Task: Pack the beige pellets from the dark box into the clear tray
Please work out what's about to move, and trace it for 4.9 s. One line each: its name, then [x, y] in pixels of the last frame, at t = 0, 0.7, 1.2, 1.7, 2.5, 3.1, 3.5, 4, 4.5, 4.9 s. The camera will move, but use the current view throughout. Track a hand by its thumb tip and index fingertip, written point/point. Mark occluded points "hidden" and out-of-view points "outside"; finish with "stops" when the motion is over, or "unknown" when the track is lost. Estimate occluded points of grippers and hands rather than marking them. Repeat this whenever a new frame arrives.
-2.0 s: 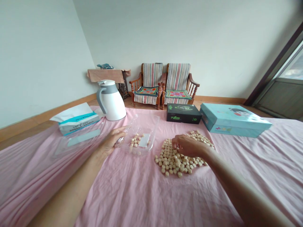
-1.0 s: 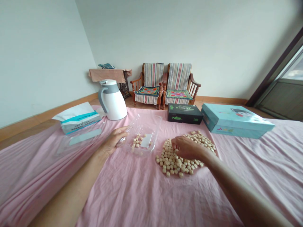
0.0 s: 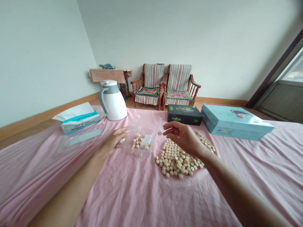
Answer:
beige pellet: hidden hidden hidden hidden hidden hidden [162, 162] [148, 135] hidden hidden
left hand: [131, 135]/[134, 128] [130, 131]/[133, 128] [127, 126]/[130, 126] [141, 146]/[139, 148] [154, 167]/[163, 163] [156, 166]/[161, 168] [159, 169]/[166, 171] [148, 137]/[150, 134] [151, 167]/[160, 166] [157, 160]/[164, 156]
right hand: [170, 136]/[166, 132] [177, 159]/[174, 160] [156, 132]/[153, 131] [151, 121]/[151, 121] [186, 144]/[183, 144] [186, 145]/[184, 147] [186, 146]/[183, 149] stops

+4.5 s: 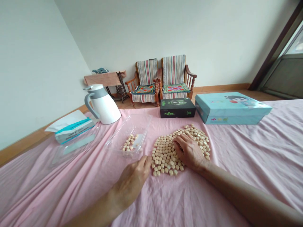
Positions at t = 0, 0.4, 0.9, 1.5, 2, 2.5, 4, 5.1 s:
beige pellet: hidden hidden hidden hidden hidden [154, 162] [141, 145] hidden
left hand: [141, 167]/[152, 165] [142, 161]/[148, 156] [147, 168]/[155, 166] [145, 159]/[152, 152] [137, 155]/[143, 150] [150, 168]/[154, 169] [139, 149]/[141, 147] [145, 157]/[148, 154]

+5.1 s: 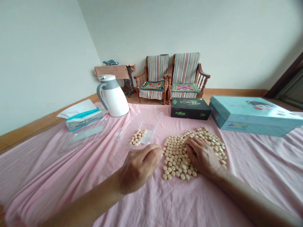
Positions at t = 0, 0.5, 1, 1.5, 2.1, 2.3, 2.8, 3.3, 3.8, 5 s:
left hand: [158, 156]/[162, 154] [161, 163]/[168, 159] [162, 164]/[167, 164] [151, 146]/[156, 141] [162, 174]/[165, 175] [163, 173]/[166, 175] [145, 136]/[149, 136] [163, 166]/[175, 164] [163, 166]/[171, 165] [161, 157]/[167, 155]

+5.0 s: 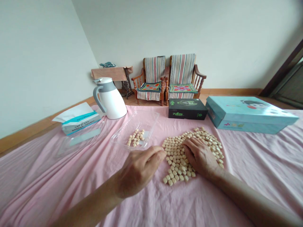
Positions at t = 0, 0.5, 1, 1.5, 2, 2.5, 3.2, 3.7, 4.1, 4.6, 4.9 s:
beige pellet: [165, 180] [167, 180] [162, 166] hidden hidden hidden hidden hidden hidden hidden hidden
left hand: [158, 159]/[164, 157] [165, 181]/[161, 175] [160, 168]/[163, 169] [159, 163]/[168, 159] [161, 155]/[166, 155] [156, 147]/[162, 145] [162, 158]/[166, 160] [159, 162]/[166, 162] [161, 159]/[164, 163] [164, 157]/[169, 159] [162, 154]/[167, 157]

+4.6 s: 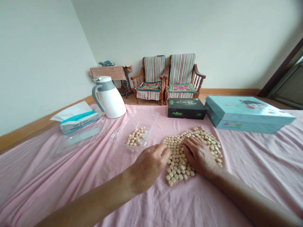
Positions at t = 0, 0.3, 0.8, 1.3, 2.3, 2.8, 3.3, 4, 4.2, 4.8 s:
beige pellet: hidden hidden [169, 178] [169, 178] [154, 146] hidden hidden hidden hidden hidden
left hand: [164, 156]/[168, 159] [161, 154]/[166, 156] [151, 139]/[155, 137] [171, 183]/[169, 176] [151, 147]/[154, 149] [164, 164]/[170, 166] [167, 162]/[171, 163] [179, 202]/[169, 184] [174, 188]/[173, 187] [151, 143]/[154, 140]

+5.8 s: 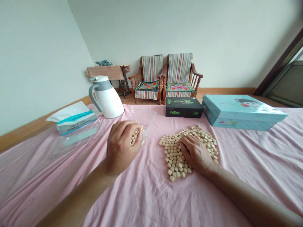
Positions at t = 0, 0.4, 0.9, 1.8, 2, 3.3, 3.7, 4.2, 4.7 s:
left hand: [139, 132]/[142, 132] [165, 164]/[171, 165] [160, 153]/[165, 151] [160, 150]/[164, 152] [160, 151]/[165, 152] [157, 143]/[162, 140] [161, 148]/[168, 146] [161, 146]/[165, 147] [151, 124]/[155, 120]

